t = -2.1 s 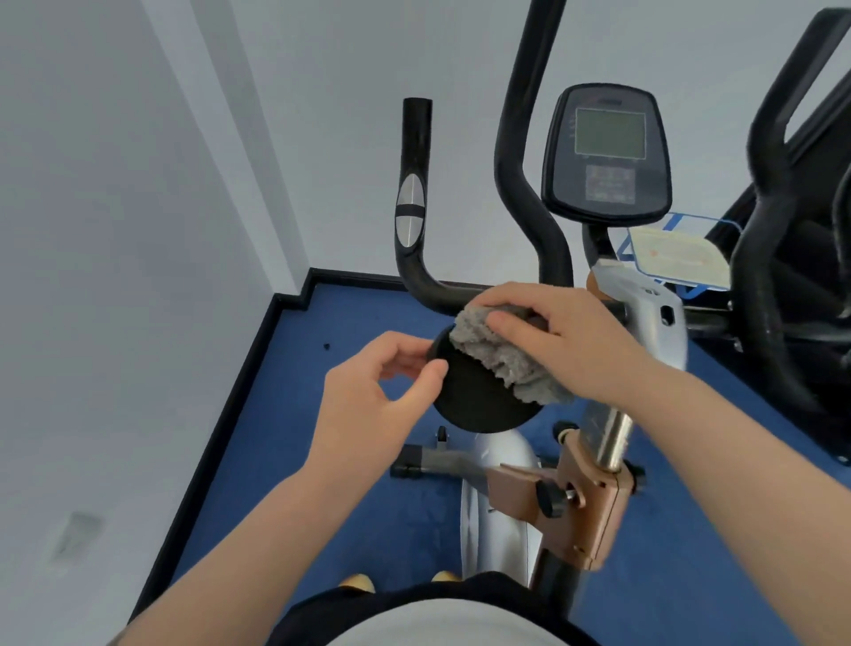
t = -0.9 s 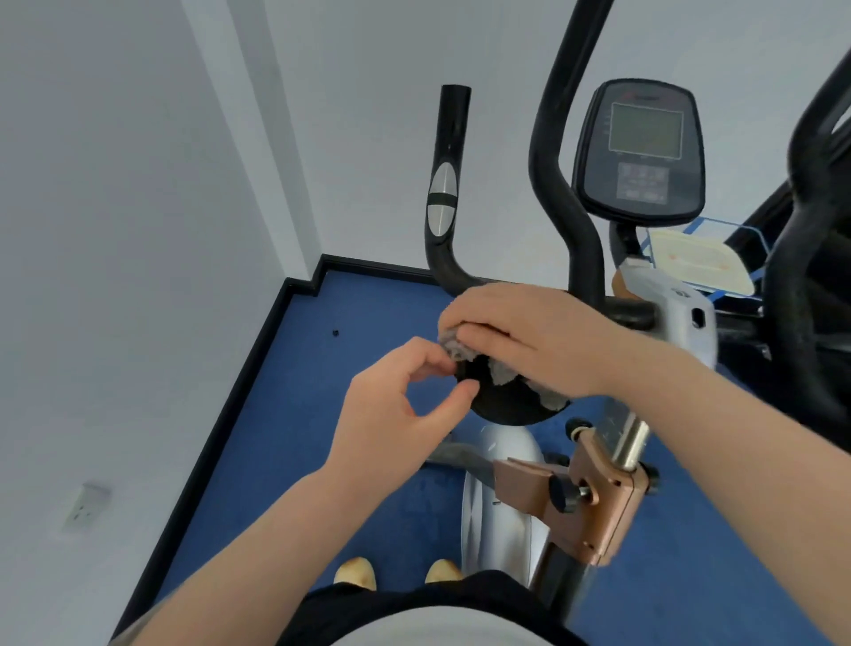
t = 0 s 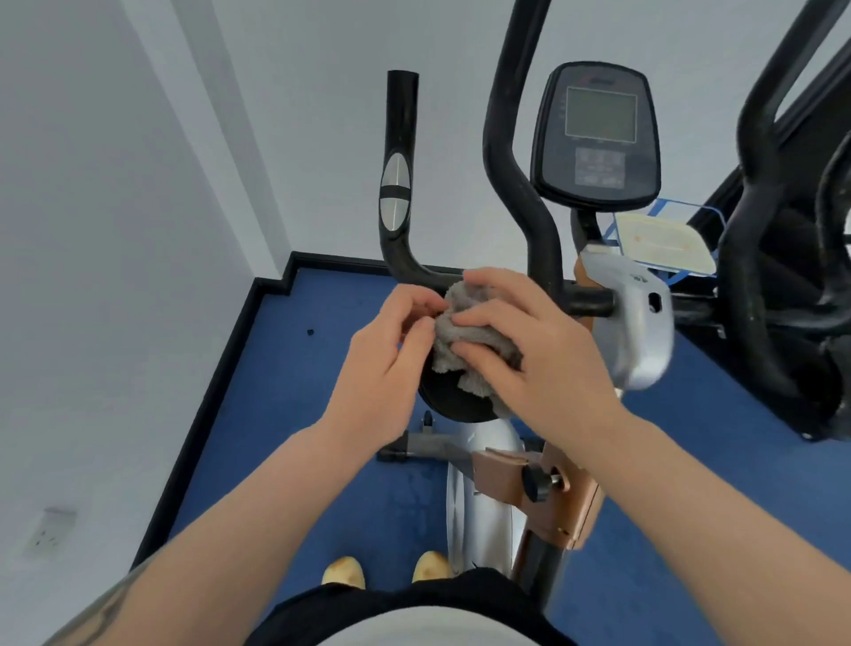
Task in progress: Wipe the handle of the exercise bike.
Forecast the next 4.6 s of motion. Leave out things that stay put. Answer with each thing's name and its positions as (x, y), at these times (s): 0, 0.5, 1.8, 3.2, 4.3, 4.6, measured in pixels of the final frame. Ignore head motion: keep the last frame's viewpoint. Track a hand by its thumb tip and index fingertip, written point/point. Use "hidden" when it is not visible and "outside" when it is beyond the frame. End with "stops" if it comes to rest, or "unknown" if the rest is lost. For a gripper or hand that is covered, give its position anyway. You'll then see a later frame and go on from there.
grey cleaning cloth: (472, 344) (471, 349) (461, 369) (558, 307) (550, 329) (556, 334)
left hand: (427, 318)/(452, 311) (417, 324)/(445, 312) (414, 323)/(444, 314) (496, 283)/(502, 298) (484, 295)/(495, 304) (484, 295)/(498, 302)
right hand: (455, 346)/(455, 318) (470, 359)/(462, 349) (433, 358)/(450, 351) (554, 291)/(561, 277) (534, 310)/(531, 298) (539, 310)/(538, 300)

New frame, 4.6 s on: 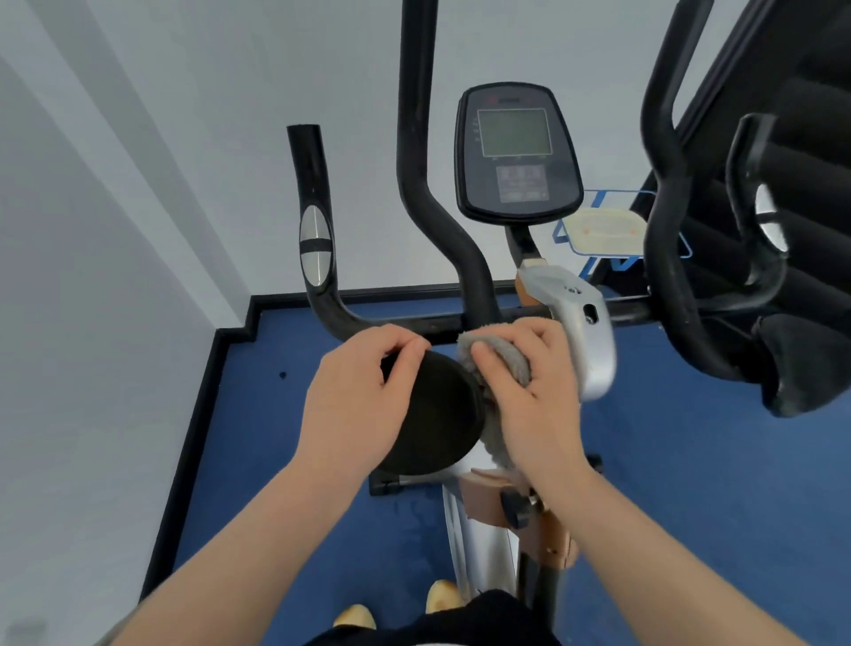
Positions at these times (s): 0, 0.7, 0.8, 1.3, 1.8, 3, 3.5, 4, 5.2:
grey cleaning cloth: (496, 366) (443, 377) (425, 370) (448, 399) (458, 427) (414, 371) (421, 386) (398, 419) (417, 455)
left hand: (417, 340)/(433, 343) (380, 333)/(406, 342) (385, 334)/(411, 344) (400, 342)/(424, 348) (403, 362)/(432, 347) (389, 386)/(368, 362) (391, 420)/(366, 404) (383, 427)/(361, 426) (382, 379)/(427, 347)
right hand: (475, 344)/(473, 334) (431, 361)/(429, 333) (415, 343)/(407, 320) (447, 391)/(445, 349) (469, 411)/(501, 392) (388, 356)/(398, 307) (379, 353)/(364, 369) (332, 387)/(346, 406) (457, 447)/(472, 437)

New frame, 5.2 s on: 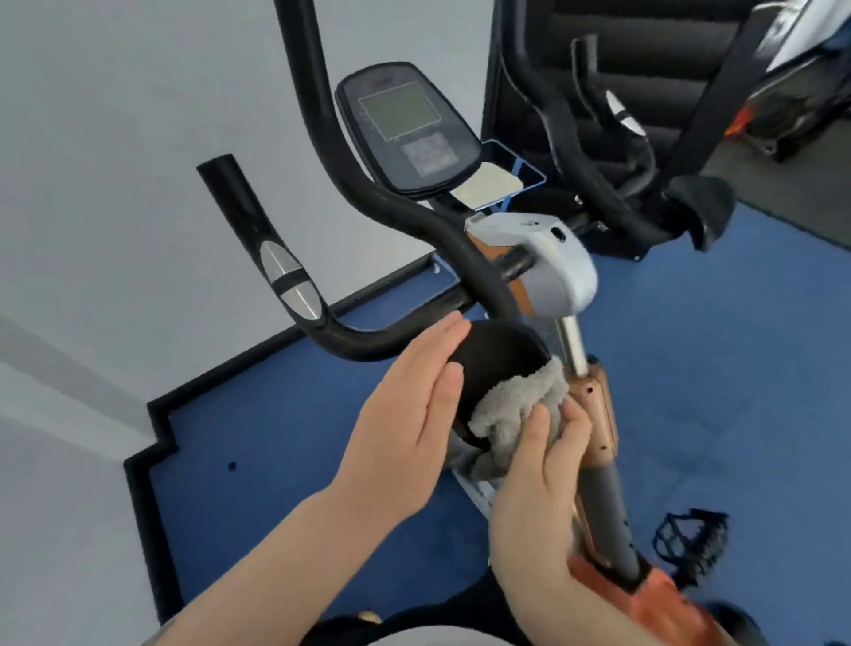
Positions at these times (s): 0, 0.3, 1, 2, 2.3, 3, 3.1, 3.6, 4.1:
grey cleaning cloth: (512, 416) (503, 408) (493, 435) (497, 365) (490, 330) (510, 277) (503, 273) (512, 293) (521, 318)
left hand: (450, 366)/(467, 319) (441, 368)/(468, 325) (429, 366)/(462, 329) (440, 360)/(466, 326) (435, 333)/(466, 307) (472, 308)/(481, 312) (464, 299)/(470, 307) (467, 297)/(465, 345) (465, 299)/(463, 347)
right hand: (542, 388)/(553, 370) (535, 389)/(551, 376) (479, 399)/(463, 379) (494, 373)/(476, 341) (492, 344)/(468, 320) (497, 276)/(479, 264) (494, 282)/(479, 266) (501, 297)/(488, 281) (509, 323)/(492, 309)

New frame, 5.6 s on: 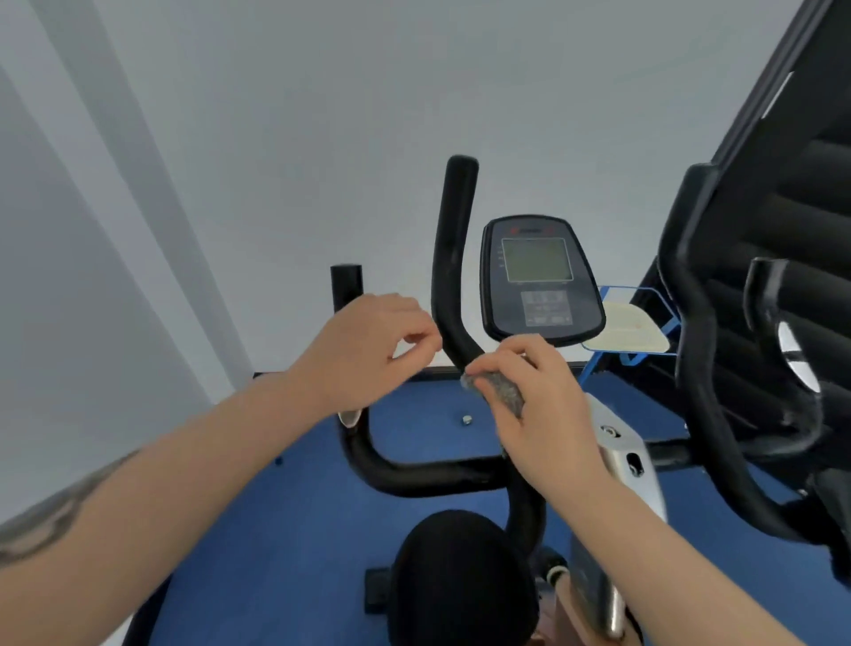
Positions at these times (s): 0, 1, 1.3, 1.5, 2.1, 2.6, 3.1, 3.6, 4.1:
grey cleaning cloth: (495, 390) (467, 339) (464, 329) (469, 337) (446, 295) (463, 258) (456, 238) (471, 217) (458, 249)
left hand: (431, 335)/(426, 352) (422, 318)/(405, 338) (435, 335)/(416, 357) (419, 336)/(404, 358) (412, 343)/(391, 363) (418, 334)/(426, 328) (432, 324)/(442, 318) (429, 321)/(438, 319) (426, 318)/(435, 318)
right hand: (483, 388)/(472, 378) (454, 330)/(445, 318) (447, 312)/(438, 302) (458, 329)/(441, 311) (446, 294)/(429, 273) (456, 254)/(447, 243) (448, 251)/(437, 238) (460, 211)/(453, 193) (447, 245)/(440, 231)

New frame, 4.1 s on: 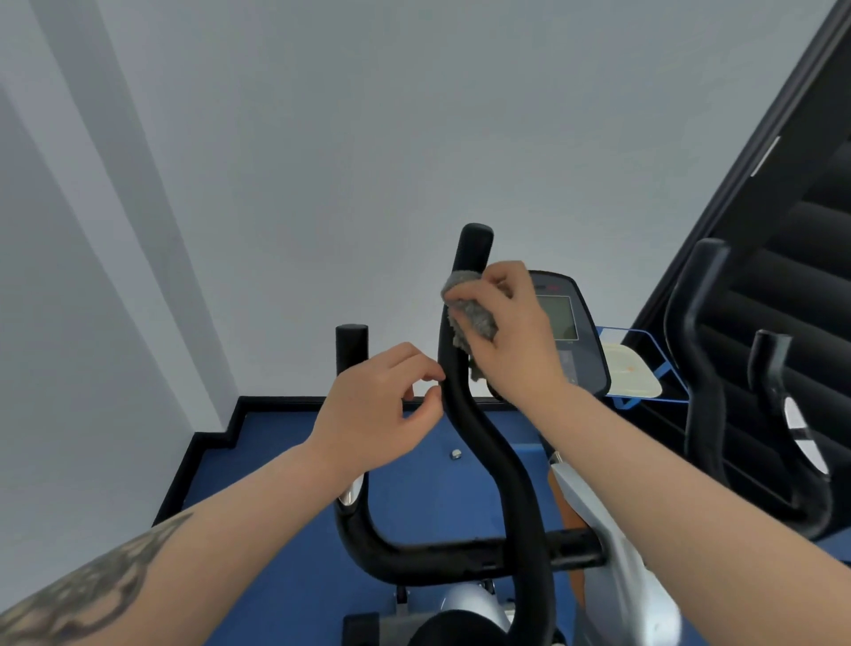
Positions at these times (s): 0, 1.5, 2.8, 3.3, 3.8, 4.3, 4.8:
grey cleaning cloth: (469, 312) (472, 293) (466, 343) (485, 295) (467, 323) (486, 401) (497, 441)
left hand: (435, 386)/(443, 383) (434, 386)/(441, 385) (428, 387)/(428, 398) (428, 387)/(426, 400) (426, 385)/(426, 398) (483, 507)/(492, 522) (479, 578)/(490, 593)
right hand: (458, 307)/(452, 292) (473, 294)/(462, 278) (451, 336)/(471, 323) (478, 283)/(500, 268) (461, 313)/(469, 306) (470, 383)/(503, 406) (489, 430)/(482, 424)

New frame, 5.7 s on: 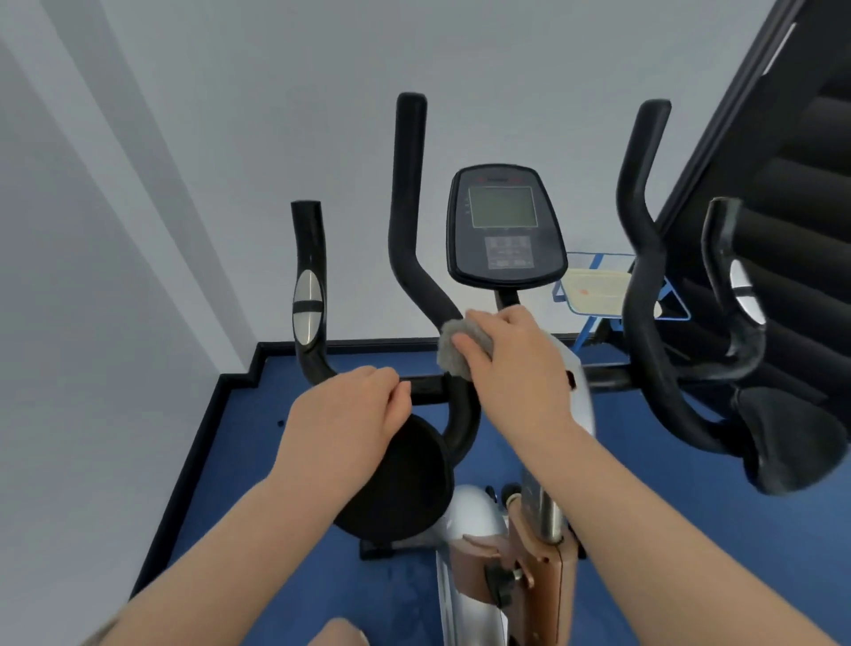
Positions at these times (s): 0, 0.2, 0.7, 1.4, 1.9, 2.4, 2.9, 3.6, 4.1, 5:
grey cleaning cloth: (463, 348) (474, 402) (475, 383) (480, 406) (474, 403) (472, 406) (480, 354) (458, 364) (456, 385) (457, 371)
left hand: (404, 373)/(378, 410) (399, 372)/(373, 411) (391, 372)/(369, 412) (392, 371)/(373, 411) (394, 371)/(374, 411) (389, 372)/(368, 415) (391, 370)/(371, 412) (395, 387)/(380, 414) (396, 389)/(382, 415) (459, 352)/(442, 311)
right hand: (459, 330)/(464, 317) (463, 400)/(469, 359) (470, 392)/(472, 362) (468, 416)/(473, 384) (467, 414)/(465, 379) (458, 422)/(459, 393) (466, 359)/(472, 331) (450, 364)/(447, 343) (444, 391)/(437, 375) (455, 390)/(440, 301)

